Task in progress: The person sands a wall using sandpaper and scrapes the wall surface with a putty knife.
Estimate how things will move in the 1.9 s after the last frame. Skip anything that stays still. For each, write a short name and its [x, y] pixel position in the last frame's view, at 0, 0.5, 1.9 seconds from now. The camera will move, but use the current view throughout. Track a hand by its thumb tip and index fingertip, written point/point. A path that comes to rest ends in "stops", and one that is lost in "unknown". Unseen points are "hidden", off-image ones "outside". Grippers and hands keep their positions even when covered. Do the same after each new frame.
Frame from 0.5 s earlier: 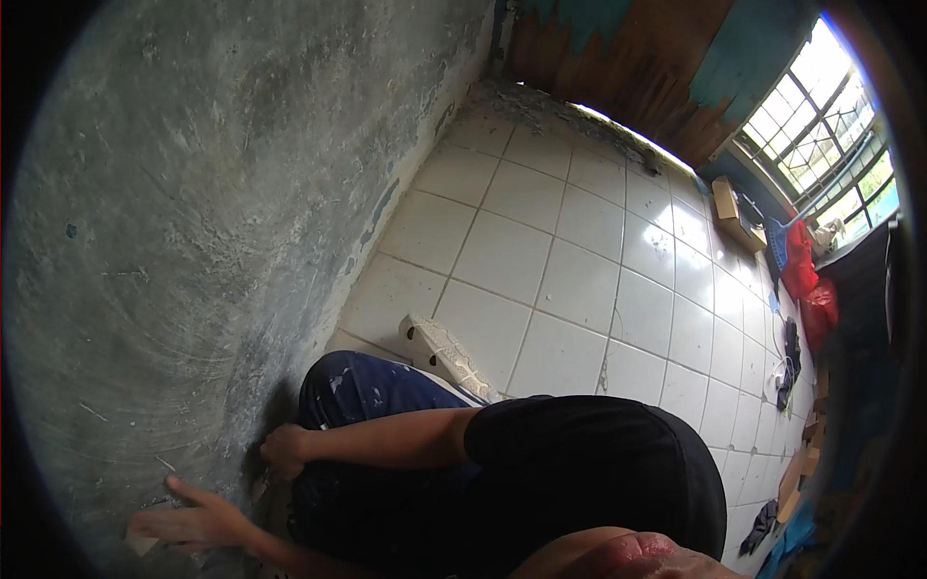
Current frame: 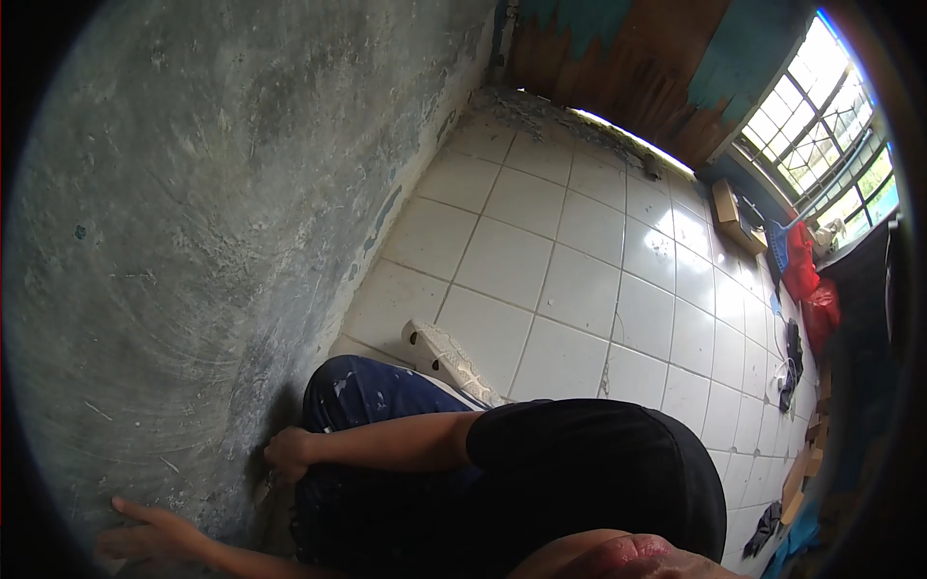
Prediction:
pale piece of sandpaper: [109, 551] [181, 527] [180, 519]
left hand: [121, 497]/[101, 540] [205, 486]/[169, 514] [207, 480]/[167, 507]

